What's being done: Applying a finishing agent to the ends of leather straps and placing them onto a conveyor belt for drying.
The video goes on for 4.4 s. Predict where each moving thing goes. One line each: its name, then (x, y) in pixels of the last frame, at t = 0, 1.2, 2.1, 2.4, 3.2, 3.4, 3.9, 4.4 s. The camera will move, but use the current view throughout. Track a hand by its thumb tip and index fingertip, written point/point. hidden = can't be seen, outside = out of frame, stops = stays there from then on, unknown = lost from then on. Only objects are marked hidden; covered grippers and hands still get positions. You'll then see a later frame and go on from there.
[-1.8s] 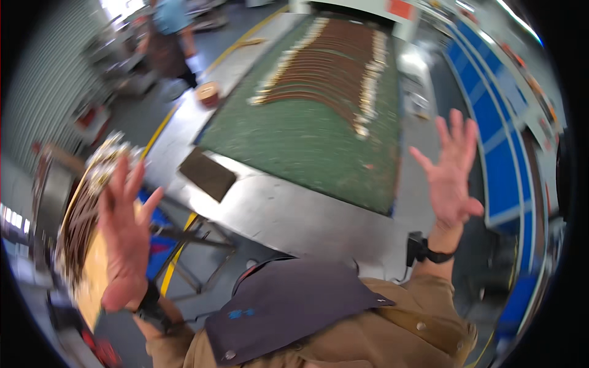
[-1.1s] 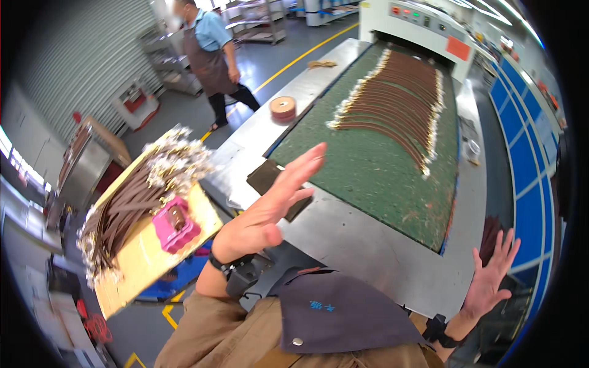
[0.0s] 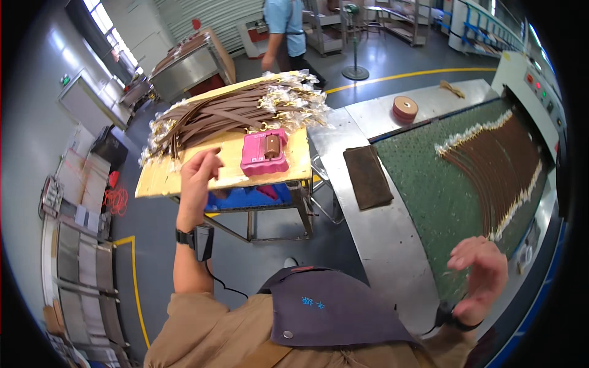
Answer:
brown leather strap with gold clasps: hidden hidden hidden (228, 92) (223, 96) (219, 90) (222, 95) (201, 127)
left hand: (217, 153)/(225, 149) (225, 99)/(230, 90) (243, 93)/(243, 89) (240, 88)/(241, 84) (209, 106)/(210, 93) (194, 105)/(198, 100) (163, 125)/(165, 120) (250, 126)/(253, 115)
right hand: (448, 319)/(469, 263) (306, 149)/(281, 108) (322, 99)/(305, 72) (300, 96)/(285, 66) (289, 71)/(286, 67) (293, 57)/(291, 54) (305, 80)/(306, 74) (269, 122)/(270, 117)

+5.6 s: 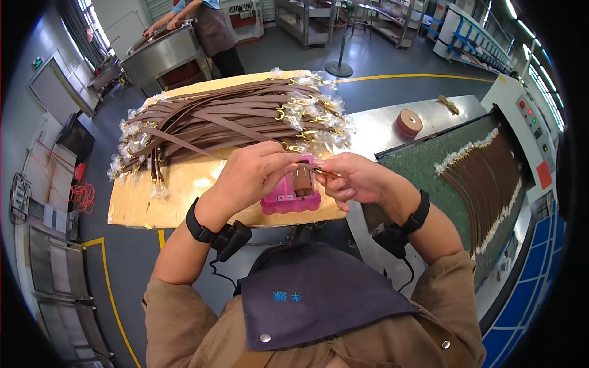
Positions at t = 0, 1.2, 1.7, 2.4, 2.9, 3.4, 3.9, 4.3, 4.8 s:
brown leather strap with gold clasps: (210, 155) (220, 157) (219, 157) (223, 158) (237, 160) (265, 170) (310, 177) (342, 177) (369, 173)
left hand: (292, 169)/(300, 156) (289, 176)/(299, 168) (286, 174)/(296, 167) (289, 176)/(297, 168) (294, 175)/(300, 168) (293, 179)/(302, 171) (293, 180)/(303, 172) (288, 183)/(299, 175) (280, 178)/(290, 172)
right hand: (317, 163)/(322, 182) (316, 174)/(317, 170) (313, 174)/(313, 166) (317, 175)/(315, 166) (335, 175)/(336, 170) (372, 176)/(373, 172) (403, 178)/(403, 178) (422, 181)/(422, 183) (435, 182)/(435, 185)

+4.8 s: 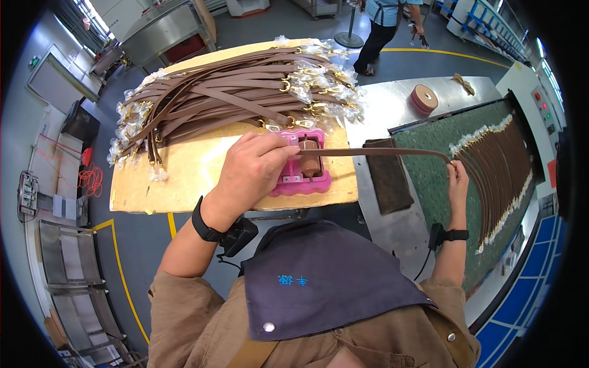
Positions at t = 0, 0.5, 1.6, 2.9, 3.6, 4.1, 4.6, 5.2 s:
brown leather strap with gold clasps: (382, 151) (383, 151) (393, 150) (502, 276) (518, 260) (509, 261) (521, 265) (523, 273)
left hand: (284, 157)/(295, 150) (287, 158)/(297, 148) (289, 160)/(309, 149) (450, 269)/(444, 264) (454, 295)/(456, 297) (406, 199)/(415, 192) (430, 252)/(443, 256) (450, 298)/(463, 313)
right hand: (450, 165)/(449, 168) (453, 164)/(452, 168) (459, 170)/(458, 171) (463, 327)/(457, 328) (464, 314)/(459, 311) (461, 314)/(458, 312) (467, 325)/(462, 323) (467, 332)/(463, 330)

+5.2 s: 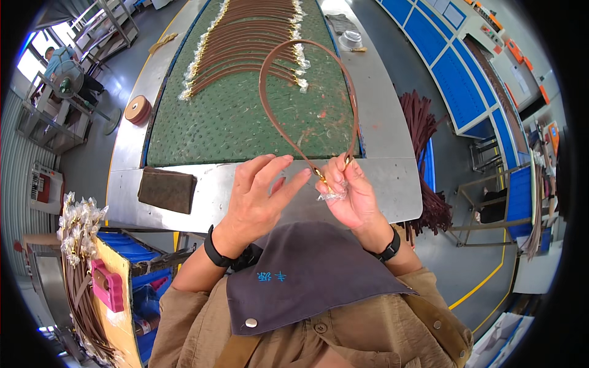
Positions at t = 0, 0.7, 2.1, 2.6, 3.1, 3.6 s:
brown leather strap with gold clasps: (300, 41) (290, 47) (311, 64) (286, 72) (279, 75) (284, 70)
left hand: (276, 185)/(304, 172) (270, 190)/(304, 178) (181, 204)/(183, 187) (247, 173)/(245, 151) (327, 205)/(331, 168) (326, 212)/(329, 177)
right hand: (355, 161)/(346, 169) (351, 165)/(342, 176) (350, 152)/(345, 164) (343, 158)/(337, 170) (339, 162)/(330, 172) (340, 164)/(335, 174)

